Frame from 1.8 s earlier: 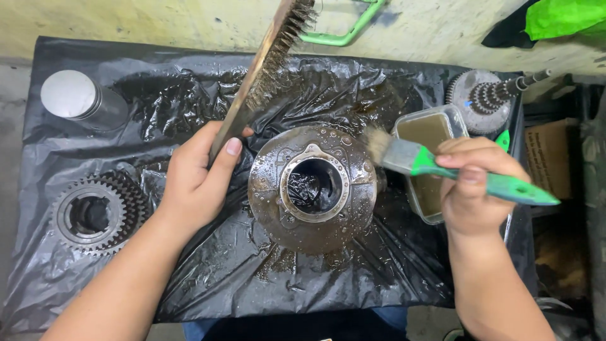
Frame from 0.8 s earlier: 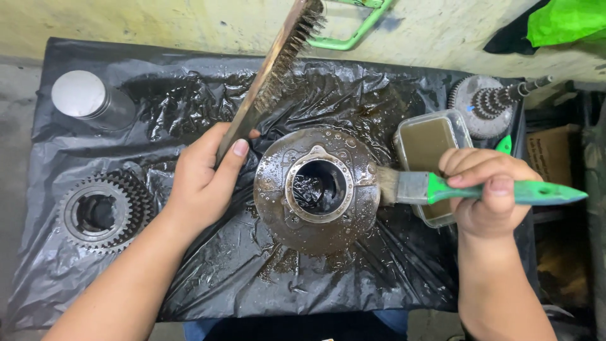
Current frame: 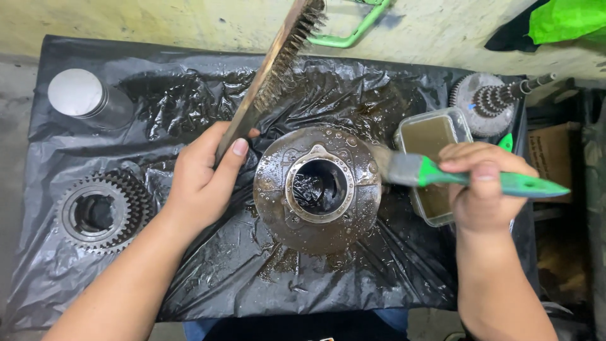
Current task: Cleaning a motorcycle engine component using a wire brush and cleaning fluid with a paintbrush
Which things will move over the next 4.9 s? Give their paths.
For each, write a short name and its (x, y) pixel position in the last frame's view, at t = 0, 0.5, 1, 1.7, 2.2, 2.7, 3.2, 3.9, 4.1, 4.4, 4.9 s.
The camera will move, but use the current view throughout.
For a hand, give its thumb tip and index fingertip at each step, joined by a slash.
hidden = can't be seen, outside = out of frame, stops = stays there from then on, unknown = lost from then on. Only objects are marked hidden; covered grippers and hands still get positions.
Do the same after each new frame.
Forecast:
wooden-handled wire brush: (268, 72) (268, 73) (262, 74) (260, 71) (240, 64) (228, 59) (229, 62) (233, 65) (234, 63) (239, 64) (192, 59)
green-handled paintbrush: (445, 174) (467, 156) (407, 178) (386, 156) (362, 170) (336, 178) (368, 240) (456, 204) (452, 207) (424, 157) (329, 173)
left hand: (242, 143)/(255, 136) (242, 143)/(255, 134) (236, 141)/(251, 132) (234, 140)/(249, 131) (224, 135)/(241, 128) (214, 128)/(233, 122) (216, 130)/(234, 123) (221, 129)/(238, 124) (222, 130)/(237, 125) (224, 131)/(241, 123) (192, 118)/(214, 112)
right hand: (479, 162)/(450, 166) (510, 162)/(481, 155) (424, 195)/(412, 175) (402, 163)/(391, 150) (379, 173)/(368, 168) (346, 181)/(341, 179) (381, 246)/(366, 236) (489, 197)/(461, 200) (485, 195)/(457, 201) (456, 136)/(431, 143) (334, 166)/(327, 169)

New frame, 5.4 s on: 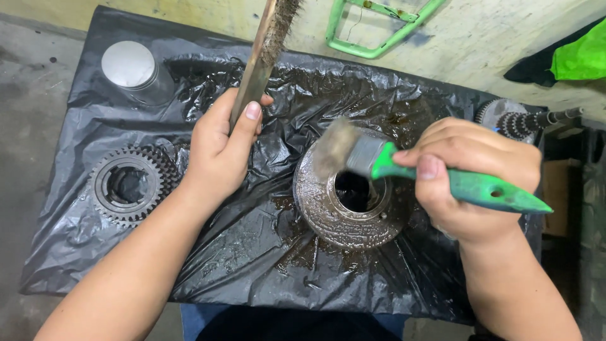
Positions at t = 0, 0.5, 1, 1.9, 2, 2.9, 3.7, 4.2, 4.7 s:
wooden-handled wire brush: (265, 50) (272, 54) (275, 48) (274, 48) (277, 48) (286, 52) stops
green-handled paintbrush: (402, 167) (424, 159) (453, 161) (448, 152) (475, 160) (452, 158) (470, 159) (407, 208) (461, 209)
left hand: (253, 106)/(269, 102) (258, 108)/(273, 107) (259, 109)/(274, 107) (257, 109)/(272, 105) (260, 110)/(275, 107) (264, 114)/(279, 111) stops
right hand: (420, 147)/(403, 161) (445, 141)/(420, 154) (484, 127)/(461, 165) (473, 138)/(449, 150) (512, 126)/(472, 152) (472, 150)/(452, 153) (517, 124)/(470, 147) (426, 204)/(399, 207) (491, 202)/(457, 211)

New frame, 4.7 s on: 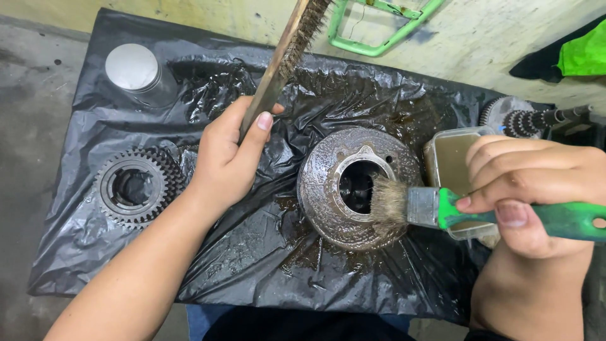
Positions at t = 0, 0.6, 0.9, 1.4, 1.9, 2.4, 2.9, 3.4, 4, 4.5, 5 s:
green-handled paintbrush: (466, 210) (484, 205) (481, 210) (482, 185) (422, 169) (423, 168) (413, 167) (388, 190) (401, 171) (392, 194) (417, 162)
right hand: (496, 203)/(461, 211) (520, 196)/(479, 204) (512, 198)/(473, 207) (521, 161)/(486, 184) (430, 174)/(414, 167) (444, 160)/(426, 168) (418, 166)/(413, 176) (396, 189)/(382, 187) (406, 170)/(402, 174) (401, 189)/(387, 190) (434, 149)/(420, 163)

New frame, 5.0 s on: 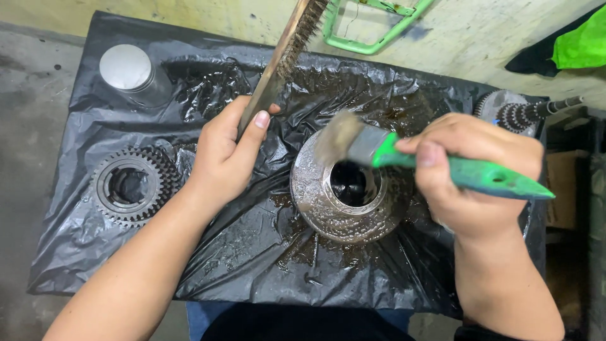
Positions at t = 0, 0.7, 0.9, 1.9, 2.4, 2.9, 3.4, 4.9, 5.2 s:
green-handled paintbrush: (404, 154) (366, 188) (424, 146) (519, 148) (526, 149) (534, 150) (540, 151) (483, 149) (460, 197)
right hand: (419, 141)/(408, 156) (375, 188)/(361, 186) (443, 130)/(435, 147) (514, 130)/(520, 146) unknown

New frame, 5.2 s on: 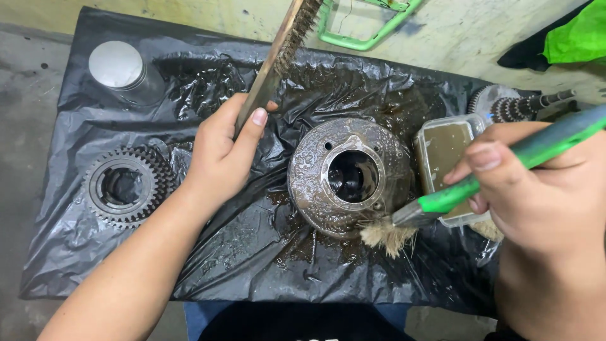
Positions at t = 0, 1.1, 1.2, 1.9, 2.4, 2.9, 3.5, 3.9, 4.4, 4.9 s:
wooden-handled wire brush: (279, 54) (225, 40) (214, 37) (238, 44) (247, 47) (251, 49) (247, 45) (253, 45) (253, 46) (263, 43)
green-handled paintbrush: (459, 191) (348, 105) (385, 69) (411, 63) (457, 59) (460, 84) (344, 176) (388, 263) (553, 162) (515, 145)
left hand: (261, 114)/(273, 108) (223, 90)/(243, 88) (215, 86)/(235, 83) (232, 95)/(249, 94) (239, 99)/(256, 96) (243, 101)/(259, 99) (240, 99)/(257, 96) (244, 102)/(258, 98) (243, 101)/(260, 97) (235, 103)/(265, 103)
right hand: (474, 146)/(458, 163) (349, 39)/(363, 91) outside/(405, 50) outside/(415, 41) outside/(470, 40) (501, 6)/(466, 67) (348, 162)/(348, 163) (438, 286)/(401, 253) outside/(571, 161) (552, 127)/(572, 122)

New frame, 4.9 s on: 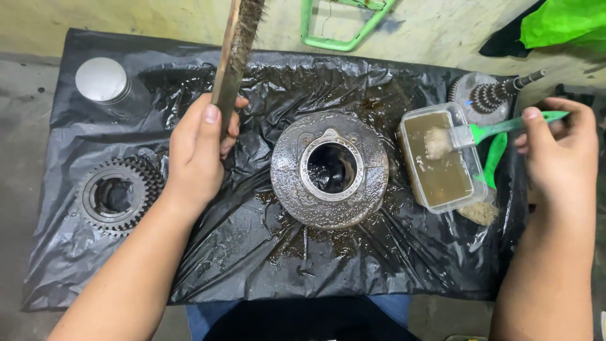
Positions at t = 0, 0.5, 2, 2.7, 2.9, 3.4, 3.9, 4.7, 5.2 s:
wooden-handled wire brush: (236, 49) (254, 39) (406, 159) (416, 139) (393, 168) (410, 155) (435, 138) (437, 138) (411, 161)
green-handled paintbrush: (492, 130) (520, 98) stops
left hand: (213, 107)/(245, 106) (219, 122)/(240, 111) (251, 123)/(271, 117) (250, 117)/(272, 119) (249, 117)/(272, 119) (245, 114)/(268, 117) (250, 117)/(272, 118) stops
right hand: (530, 110)/(549, 104) (512, 108)/(517, 72) (402, 138)/(394, 108) (419, 119)/(416, 73) (397, 145)/(393, 99) (415, 137)/(416, 90) (447, 114)/(457, 69) (449, 115)/(458, 71) (420, 132)/(423, 93)

